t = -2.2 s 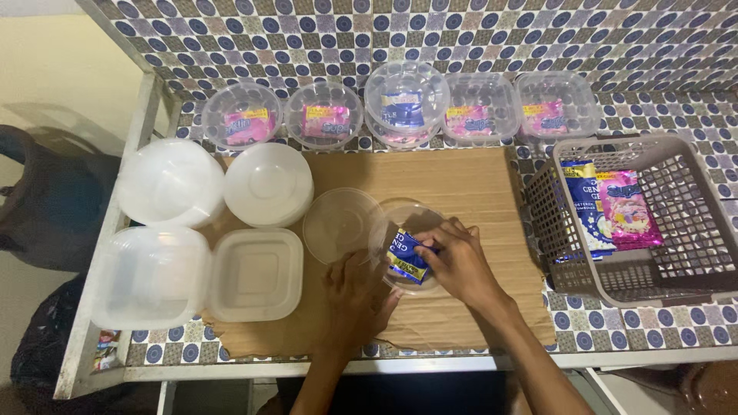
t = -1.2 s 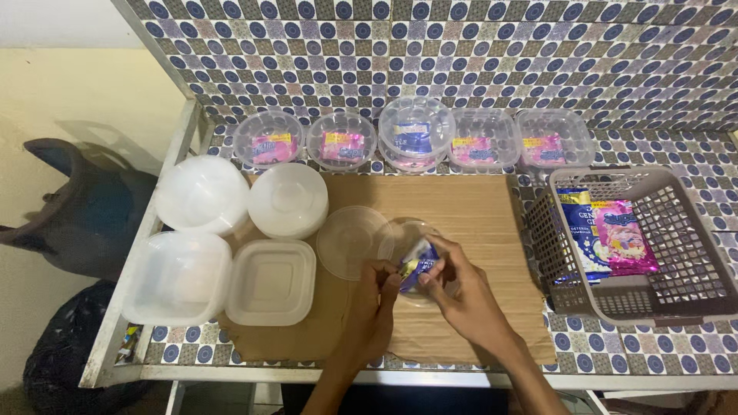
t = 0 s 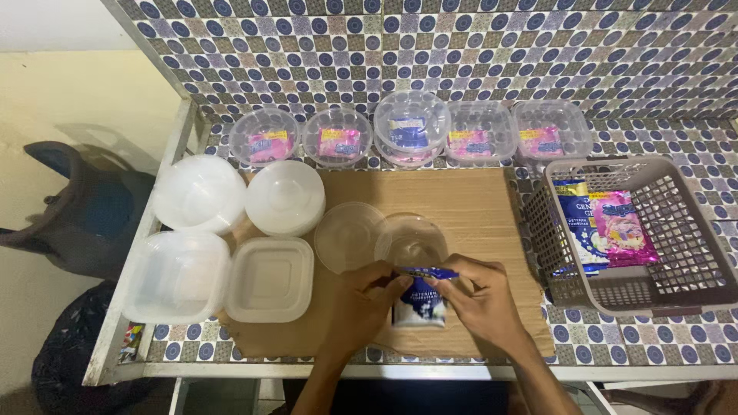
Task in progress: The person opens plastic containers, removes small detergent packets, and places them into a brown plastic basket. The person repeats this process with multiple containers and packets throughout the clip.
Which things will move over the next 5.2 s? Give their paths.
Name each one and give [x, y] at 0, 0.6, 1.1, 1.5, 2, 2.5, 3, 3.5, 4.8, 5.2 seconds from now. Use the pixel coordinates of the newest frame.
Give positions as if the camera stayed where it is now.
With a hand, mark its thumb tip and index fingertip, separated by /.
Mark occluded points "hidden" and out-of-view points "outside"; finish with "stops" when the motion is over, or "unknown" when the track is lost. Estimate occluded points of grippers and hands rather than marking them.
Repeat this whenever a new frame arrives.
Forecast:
blue detergent packet: [420, 295] [432, 286] [525, 259] [573, 242] [563, 236] [558, 220] [563, 217] [574, 228] stops
clear round plastic container: [411, 247] [411, 247] [411, 247] [411, 247] [411, 247] [411, 247] [411, 247] [411, 247] [415, 256] [365, 248]
left hand: [406, 282]/[407, 282] [425, 282]/[420, 274] [510, 265]/[502, 243] [580, 264]/[578, 230] [582, 282]/[576, 252] [575, 280]/[577, 242] [534, 291]/[539, 268] [441, 307]/[441, 288] [403, 304]/[410, 292] [353, 312]/[363, 285]
right hand: [432, 280]/[428, 278] [443, 285]/[441, 274] [548, 268]/[572, 237] [607, 237]/[616, 214] [592, 226]/[606, 207] [568, 244]/[573, 209] [576, 237]/[578, 211] [502, 281]/[499, 261] [428, 306]/[443, 287] [389, 297]/[399, 276]

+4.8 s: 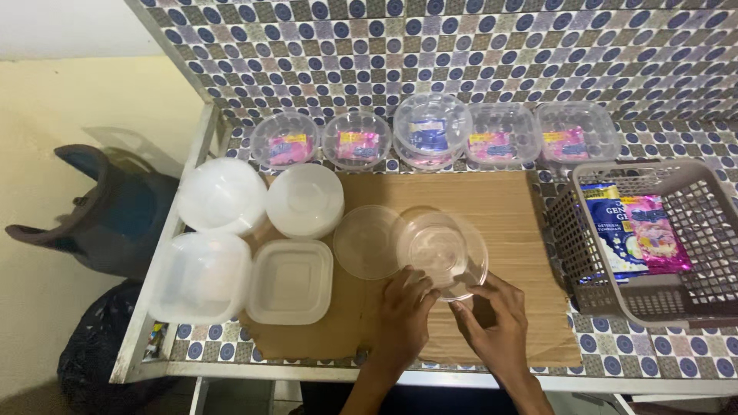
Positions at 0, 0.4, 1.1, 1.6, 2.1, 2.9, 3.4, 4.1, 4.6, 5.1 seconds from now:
clear round plastic container: [442, 255] [393, 245] [202, 195] [209, 181] [212, 189] stops
clear round plastic lid: [371, 242] [371, 242] [371, 242] [371, 242] [371, 242] [377, 239] [401, 248] [355, 209] [306, 195] [306, 195]
left hand: [429, 303]/[437, 291] [379, 310]/[390, 283] [228, 268]/[229, 244] [203, 239]/[201, 215] [213, 231]/[197, 211] [367, 283]/[360, 258] [384, 290]/[376, 262] [336, 256]/[330, 242] [301, 232]/[293, 216] [303, 230]/[287, 215]
right hand: [454, 306]/[471, 287] [415, 296]/[427, 275] [258, 241]/[258, 217] [236, 217]/[236, 194] [234, 217]/[232, 195] [382, 265]/[398, 229] [406, 275]/[425, 233] [375, 220]/[385, 205] [327, 211]/[332, 177] [320, 213]/[324, 180]

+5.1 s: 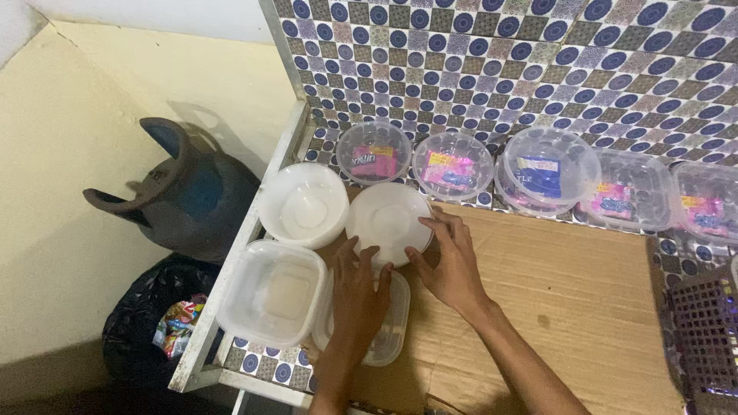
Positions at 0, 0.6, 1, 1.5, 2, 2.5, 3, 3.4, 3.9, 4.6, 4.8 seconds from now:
round lidded container with blue packet: [548, 169] [548, 169] [544, 171] [543, 181] [521, 294] [517, 304] [515, 314] stops
left hand: [387, 267]/[374, 247] [450, 263]/[449, 244] [527, 234]/[529, 208] [528, 240]/[536, 218] [532, 349]/[546, 328] [503, 360]/[533, 346] [507, 370]/[526, 354] [507, 373]/[525, 357] [510, 365]/[521, 351] [539, 382]/[537, 349] [542, 379]/[551, 349]
right hand: [409, 252]/[422, 217] [484, 224]/[488, 214] [553, 199]/[532, 215] [555, 221]/[543, 232] [536, 338]/[519, 345] [547, 363]/[547, 342] [516, 374]/[555, 325] [522, 371]/[564, 319] [515, 374]/[561, 321] [548, 359]/[568, 325] [542, 366]/[572, 323]

